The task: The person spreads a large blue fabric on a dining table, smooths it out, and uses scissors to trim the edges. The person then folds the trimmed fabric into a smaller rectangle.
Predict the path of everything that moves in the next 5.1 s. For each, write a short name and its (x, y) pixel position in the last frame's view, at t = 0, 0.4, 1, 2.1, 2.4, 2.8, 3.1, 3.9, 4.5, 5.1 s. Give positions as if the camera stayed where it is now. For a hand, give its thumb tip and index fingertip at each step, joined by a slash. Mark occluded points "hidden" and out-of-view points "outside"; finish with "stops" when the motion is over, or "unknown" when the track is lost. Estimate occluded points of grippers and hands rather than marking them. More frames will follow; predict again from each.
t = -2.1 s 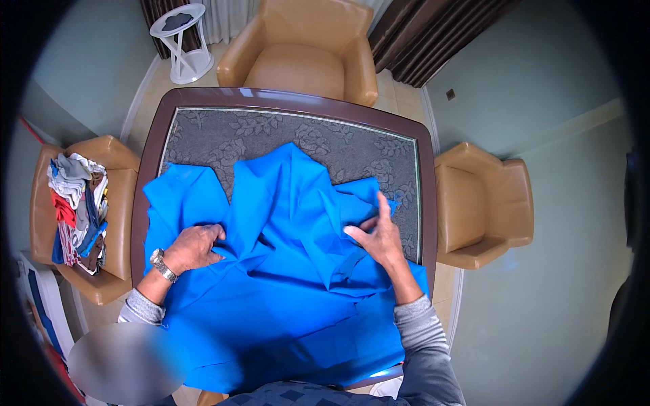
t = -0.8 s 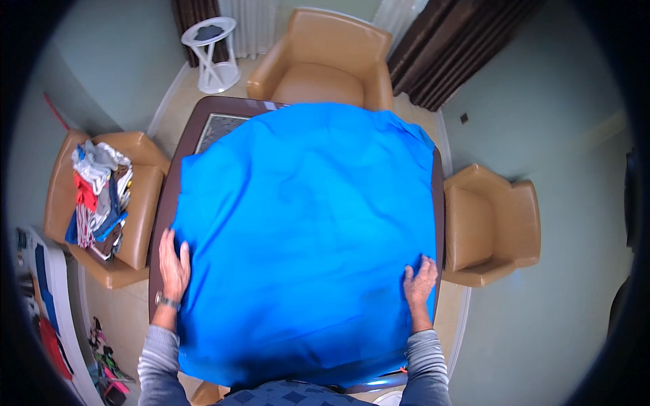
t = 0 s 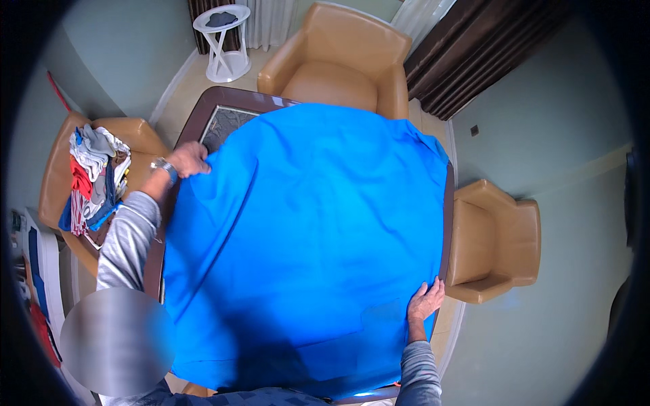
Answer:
large blue fabric: (310, 246) (303, 244) (296, 272) (298, 280) (302, 284) (304, 257) (296, 250) (298, 250) (290, 237) (298, 252)
orange-handled scissors: (404, 382) (404, 382) (404, 382) (404, 382) (404, 382) (404, 382) (400, 377) (374, 393) outside hidden
left hand: (208, 170)/(200, 164) (179, 187)/(163, 167) (176, 359)/(161, 347) (170, 367)/(170, 366) (165, 351)/(162, 351) (162, 346)/(159, 347) (153, 331)/(150, 327) (163, 327)/(155, 323) (157, 312)/(145, 308) (164, 332)/(160, 332)
right hand: (425, 284)/(439, 277) (426, 280)/(439, 272) (423, 305)/(441, 294) (419, 331)/(419, 329) (413, 350)/(415, 350) (393, 375)/(409, 359) (390, 373)/(409, 360) (353, 389)/(385, 381) outside (355, 399)/(358, 397)

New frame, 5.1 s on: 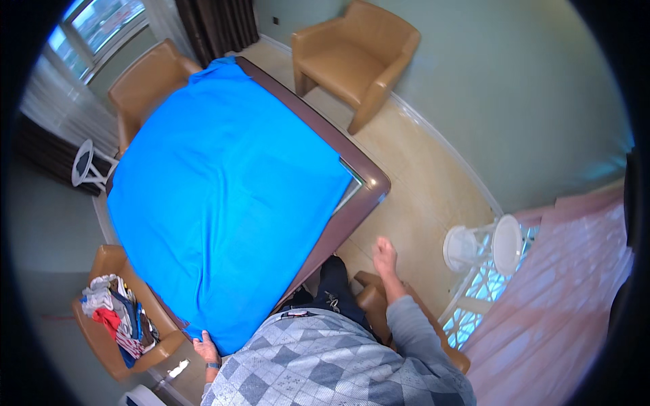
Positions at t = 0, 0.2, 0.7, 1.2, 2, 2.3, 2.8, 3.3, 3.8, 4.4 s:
large blue fabric: (223, 198) (220, 197) (216, 175) (216, 158) (226, 165) (231, 186) (240, 202) (225, 218) (226, 217) (220, 214)
left hand: (204, 331)/(204, 335) (197, 339)/(191, 343) (317, 216)/(295, 193) (290, 206)/(289, 199) (320, 214)/(313, 205) (276, 252)/(266, 247) (240, 320)/(228, 320) (224, 350)/(219, 364) (241, 352)/(242, 358) (200, 330)/(191, 332)
right hand: (374, 244)/(377, 242) (343, 183)/(359, 176) (302, 185)/(309, 172) (289, 168)/(275, 172) (312, 126)/(316, 125) (333, 133)/(336, 130) (370, 138)/(375, 134) (369, 156)/(373, 153) (381, 154)/(386, 149) (388, 163)/(394, 154)

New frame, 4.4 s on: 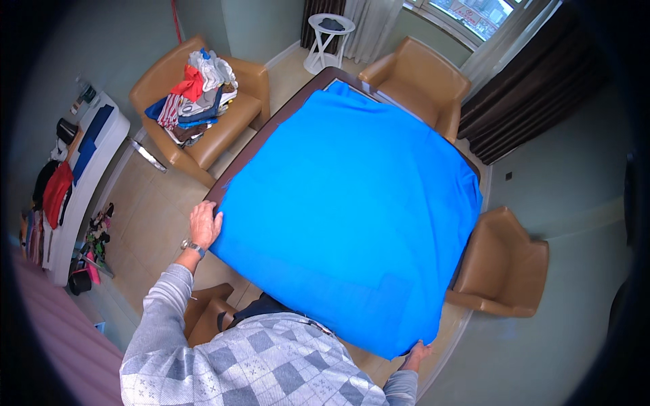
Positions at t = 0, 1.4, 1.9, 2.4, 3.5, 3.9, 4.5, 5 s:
large blue fabric: (345, 213) (354, 213) (356, 208) (357, 212) (342, 214) (352, 214) (358, 218) (359, 223)
left hand: (221, 214)/(214, 203) (259, 161)/(254, 156) (277, 112)/(274, 107) (219, 197)/(217, 192) (211, 224)/(206, 225) (207, 213)/(203, 215) (201, 215)/(198, 215) (199, 237)/(198, 223)
right hand: (420, 340)/(428, 341) (416, 348)/(423, 347) (428, 324)/(435, 326) (406, 332)/(403, 334) (393, 346)/(397, 349) (389, 346)/(391, 348) (384, 350)/(386, 350) (377, 356)/(394, 348)

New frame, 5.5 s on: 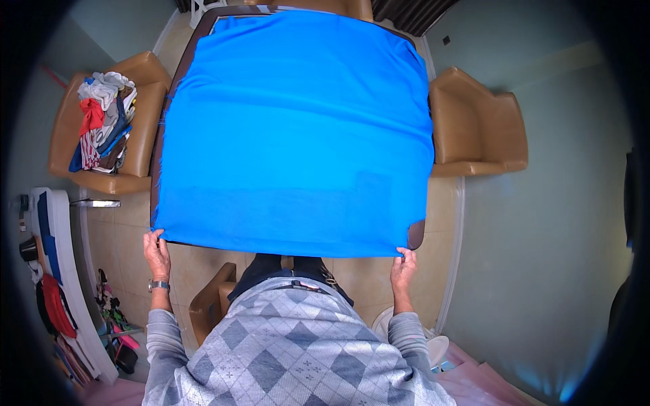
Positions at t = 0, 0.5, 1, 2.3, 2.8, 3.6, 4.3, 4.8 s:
large blue fabric: (297, 137) (292, 149) (288, 150) (300, 130) (296, 127) stops
left hand: (160, 240)/(160, 232) (152, 261)/(153, 256) (160, 280)/(160, 276) (172, 168)/(170, 168) (168, 161)/(168, 161) (279, 185)/(277, 160) (169, 183)/(159, 167) (178, 223)/(181, 204)
right hand: (398, 255)/(398, 251) (391, 276)/(392, 273) (397, 286)/(398, 283) (400, 188)/(407, 189) (401, 172)/(406, 175) (301, 183)/(309, 163) (388, 183)/(398, 169) (388, 229)/(389, 217)

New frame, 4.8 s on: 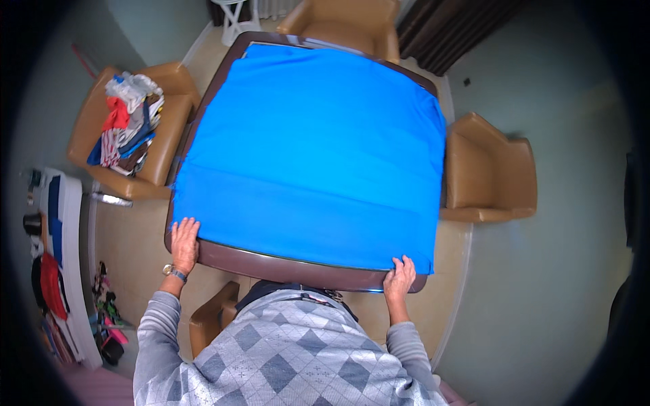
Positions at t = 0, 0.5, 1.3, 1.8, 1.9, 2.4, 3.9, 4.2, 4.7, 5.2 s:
large blue fabric: (313, 157) (320, 156) (316, 159) (320, 159) (320, 159) (320, 159) (321, 171) (320, 192) (335, 187) (344, 184)
left hand: (192, 240)/(197, 222) (177, 232)/(183, 224) (161, 206)/(161, 203) (205, 176)/(202, 158) (218, 193)/(214, 175) (225, 208)/(221, 189) (181, 218)/(182, 217) (179, 238)/(179, 233) (295, 232)/(300, 217) (315, 234)/(314, 212)
right hand: (393, 270)/(395, 259) (400, 276)/(402, 271) (428, 247)/(429, 243) (391, 214)/(399, 203) (372, 227)/(381, 215) (426, 231)/(440, 223) (388, 267)/(389, 264) (376, 281)/(379, 276) (430, 198)/(436, 192) (450, 157)/(451, 157)

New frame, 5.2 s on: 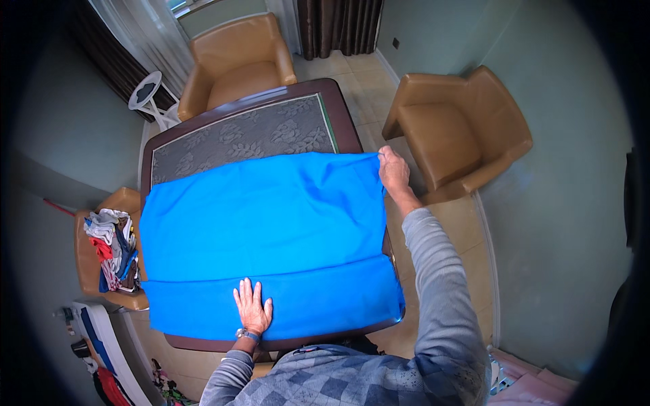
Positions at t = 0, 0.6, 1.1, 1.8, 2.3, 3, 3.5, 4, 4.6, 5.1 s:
large blue fabric: (269, 249) (268, 241) (271, 240) (277, 231) (278, 242) stops
left hand: (269, 301)/(257, 283) (269, 303)/(257, 286) (269, 305)/(257, 287) (268, 304)/(256, 286) (269, 306)/(257, 288) (265, 298)/(255, 281) (265, 299)/(266, 283) (257, 297)/(260, 280) (251, 300)/(255, 286) (263, 309)/(266, 293)
right hand: (379, 155)/(381, 153) (359, 106)/(363, 101) (382, 159)/(400, 156) (419, 96)/(417, 85) (393, 137)/(399, 127) (385, 353)/(384, 357) (279, 388)/(277, 388) (296, 403)/outside outside (305, 396)/(310, 397)

